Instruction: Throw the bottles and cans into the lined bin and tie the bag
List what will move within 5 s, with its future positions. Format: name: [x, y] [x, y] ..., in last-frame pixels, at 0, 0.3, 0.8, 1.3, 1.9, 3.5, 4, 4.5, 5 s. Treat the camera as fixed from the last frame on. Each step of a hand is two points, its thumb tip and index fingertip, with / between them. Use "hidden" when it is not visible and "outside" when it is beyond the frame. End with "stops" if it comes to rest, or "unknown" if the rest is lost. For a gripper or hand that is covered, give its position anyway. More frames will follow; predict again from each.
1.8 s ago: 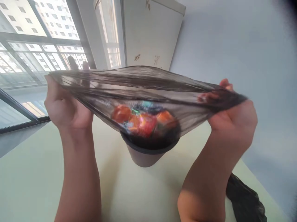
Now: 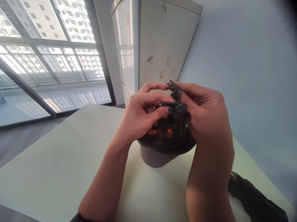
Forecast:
black trash bag with bottles and cans: [166, 126] [166, 129] [169, 128] [170, 131] [165, 128] [156, 108] [178, 120] [186, 121] [177, 135]
mauve plastic bin: [160, 151] [160, 151] [160, 151] [160, 151] [160, 151] hidden [165, 143] [166, 147] [162, 157]
left hand: [179, 107]/[175, 107] [180, 104]/[177, 105] [169, 102]/[170, 100] [171, 103]/[163, 120] [157, 97]/[155, 100] unknown
right hand: [177, 92]/[170, 87] [163, 105]/[180, 95] [172, 109]/[185, 99] [171, 117]/[172, 114] [180, 115]/[183, 124] [183, 85]/[181, 80] [205, 64]/[203, 94] [294, 17]/[224, 81] [202, 67]/[202, 104]

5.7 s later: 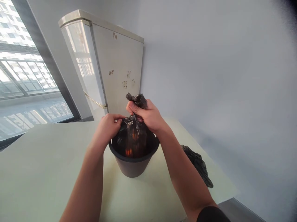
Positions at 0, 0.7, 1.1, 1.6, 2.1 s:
black trash bag with bottles and cans: [133, 133] [143, 112] [180, 114] [170, 129] [166, 134]
mauve plastic bin: [133, 157] [132, 160] [133, 143] stops
left hand: [121, 120]/[126, 120] [120, 122]/[125, 123] [115, 120]/[121, 117] [116, 119]/[121, 116] [117, 119]/[122, 117]
right hand: [127, 103]/[136, 116] [238, 27]/[198, 69] [261, 85]/[239, 96] [192, 112]/[191, 118] [191, 137]/[194, 133]

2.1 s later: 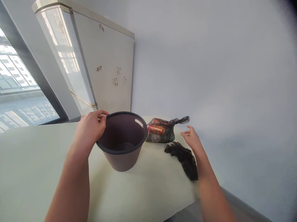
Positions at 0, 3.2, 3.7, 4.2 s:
empty black bin liner: [184, 158] [133, 106] [131, 121] [128, 123]
mauve plastic bin: [122, 142] [126, 159] stops
left hand: [104, 119]/[110, 117] [74, 105]/[73, 97] [82, 114]/[91, 121] [76, 118]/[83, 125]

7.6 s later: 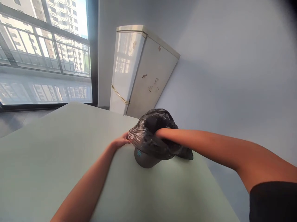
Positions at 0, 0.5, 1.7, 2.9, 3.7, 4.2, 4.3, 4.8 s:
black trash bag with bottles and cans: [187, 147] [187, 147] [187, 147] [189, 146] [213, 188] [206, 214] [203, 213] [163, 164]
empty black bin liner: [154, 140] [152, 133] [149, 129] [154, 134] [169, 129] [190, 129] [193, 130] [193, 130]
mauve plastic bin: [148, 157] [148, 157] [148, 157] [152, 155] [164, 144] [183, 142] stops

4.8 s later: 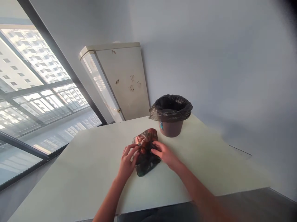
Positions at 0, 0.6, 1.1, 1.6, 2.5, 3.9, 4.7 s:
black trash bag with bottles and cans: [147, 152] [141, 149] [140, 150] [131, 151] [128, 151] [134, 154] [137, 155]
orange soda can: hidden hidden hidden hidden [128, 150] [132, 155] [134, 158]
left hand: [137, 153]/[140, 148] [135, 155]/[138, 155] [126, 156]/[128, 150] [94, 156]/[93, 154] [93, 148]/[96, 150] [127, 154]/[130, 150] [129, 160]/[139, 154]
right hand: [152, 149]/[151, 145] [146, 157]/[145, 151] [148, 149]/[151, 150] [159, 141]/[157, 138] [155, 157]/[153, 160] [152, 151]/[143, 151] [150, 157]/[147, 160]

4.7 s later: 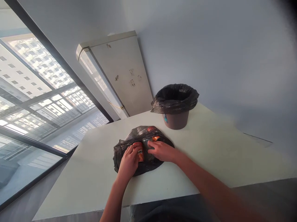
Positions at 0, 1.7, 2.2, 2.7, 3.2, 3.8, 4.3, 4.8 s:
black trash bag with bottles and cans: [142, 150] [137, 153] [138, 152] [146, 157] [145, 157] [142, 157] [143, 157] [147, 159]
orange soda can: [139, 152] [132, 159] [132, 159] [142, 161] [129, 152] [113, 137] stops
left hand: [135, 155]/[144, 148] [104, 142]/[95, 142] [115, 148]/[115, 143] [128, 153]/[129, 147] [133, 153]/[124, 143] [119, 138]/[112, 137] [113, 142]/[108, 142] [133, 146]/[134, 148]
right hand: [155, 151]/[152, 154] [149, 156]/[145, 159] [148, 156]/[136, 157] [147, 165]/[141, 152] [145, 167]/[141, 150] [145, 163]/[148, 162] [148, 161]/[148, 161] [149, 156]/[141, 153]

